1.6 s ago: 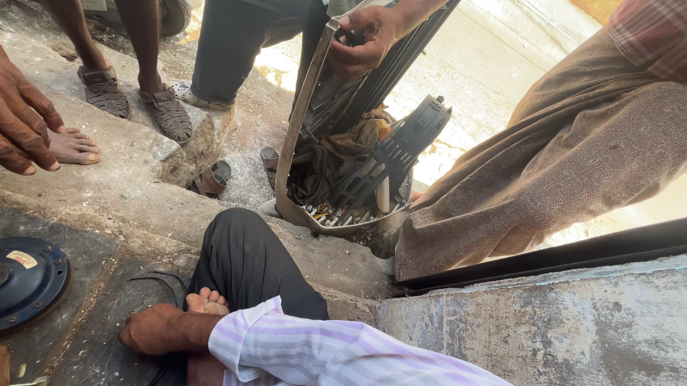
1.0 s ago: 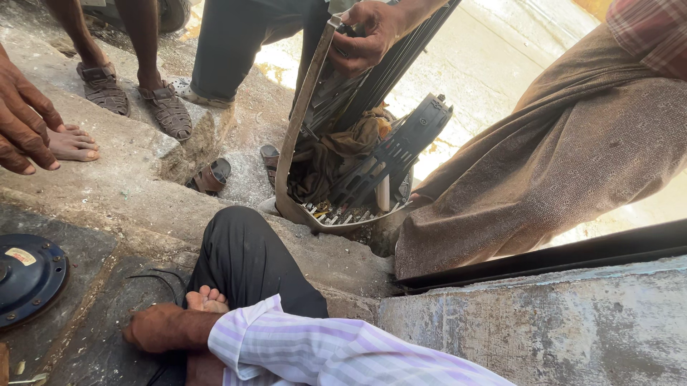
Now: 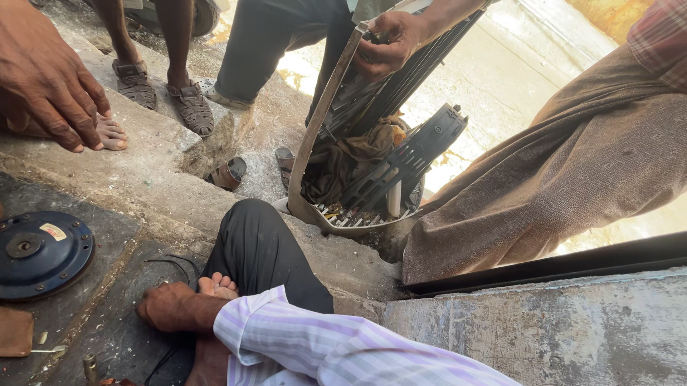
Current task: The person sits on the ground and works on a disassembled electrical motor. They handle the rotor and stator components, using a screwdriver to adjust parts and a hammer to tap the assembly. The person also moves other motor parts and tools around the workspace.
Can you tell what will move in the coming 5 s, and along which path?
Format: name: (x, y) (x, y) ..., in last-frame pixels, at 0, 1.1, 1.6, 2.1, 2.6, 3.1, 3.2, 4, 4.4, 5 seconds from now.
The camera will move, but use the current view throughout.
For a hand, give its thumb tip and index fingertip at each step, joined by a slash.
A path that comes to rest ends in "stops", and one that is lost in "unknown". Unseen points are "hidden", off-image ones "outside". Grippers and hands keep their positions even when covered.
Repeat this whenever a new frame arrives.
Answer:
copper-wound motor stator with shaft: (101, 381) (106, 382) (108, 380) (112, 382) (122, 383) (148, 363) (153, 358) (155, 356) stops
left hand: (209, 278)/(220, 274) (207, 275)/(219, 271) (209, 275)/(221, 273) (217, 273)/(225, 270) (148, 323)/(172, 300) outside/(129, 351) outside/(134, 348) outside/(131, 339) outside/(137, 334) outside/(138, 332)
right hand: (152, 317)/(151, 316) (150, 316)/(149, 317) (156, 311)/(156, 312) (158, 313)/(157, 314) (176, 303)/(175, 304) (207, 354)/(205, 340) (210, 351)/(208, 337) (183, 341)/(179, 325) (185, 338)/(183, 321) (183, 310)/(189, 307)

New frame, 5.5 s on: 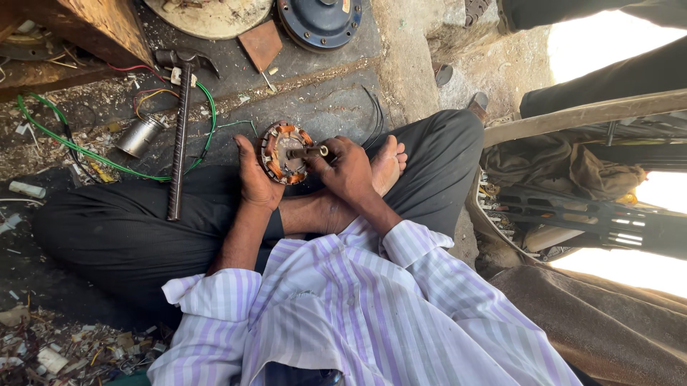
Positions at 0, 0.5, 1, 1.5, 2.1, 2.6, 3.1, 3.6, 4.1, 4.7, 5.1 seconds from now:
copper-wound motor stator with shaft: (287, 153) (289, 158) (284, 155) (287, 156) (284, 153) (285, 155) (286, 154) (286, 152) (293, 153) (297, 159) (298, 164)
left hand: (233, 139)/(283, 124) (239, 143)/(284, 128) (225, 141)/(284, 127) (228, 140)/(288, 128) (221, 142)/(282, 126) (225, 140)/(285, 127) (233, 140)/(285, 127) (248, 143)/(283, 127) (272, 146)/(282, 124) (281, 139)/(289, 129) (291, 142)/(294, 133)
right hand: (314, 157)/(320, 148) (317, 167)/(320, 156) (310, 176)/(304, 163) (309, 178)/(304, 164) (323, 151)/(329, 141) (306, 176)/(306, 166) (307, 176)/(305, 158) (295, 181)/(298, 168) (298, 162)/(297, 158) (304, 163)/(303, 165) (310, 163)/(309, 166)

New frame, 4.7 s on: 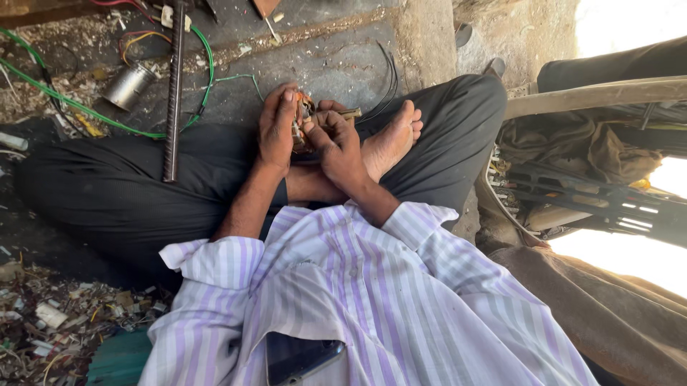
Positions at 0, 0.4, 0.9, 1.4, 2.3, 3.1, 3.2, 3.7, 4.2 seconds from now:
copper-wound motor stator with shaft: (303, 118) (303, 124) (279, 118) (293, 132) (301, 139) (275, 118) stops
left hand: (285, 94)/(294, 84) (296, 98)/(300, 88) (226, 93)/(283, 80) (239, 100)/(303, 95) (251, 95)/(313, 110) (192, 106)/(279, 81) (190, 107)/(277, 81) (195, 109)/(263, 83) (264, 90)/(258, 83)
right hand: (310, 123)/(309, 126) (317, 123)/(315, 127) (365, 87)/(368, 85) (308, 124)/(312, 106) (303, 118)/(301, 107) (335, 93)/(334, 82) (335, 93)/(334, 82) (336, 94)/(334, 82) (338, 135)/(335, 121)

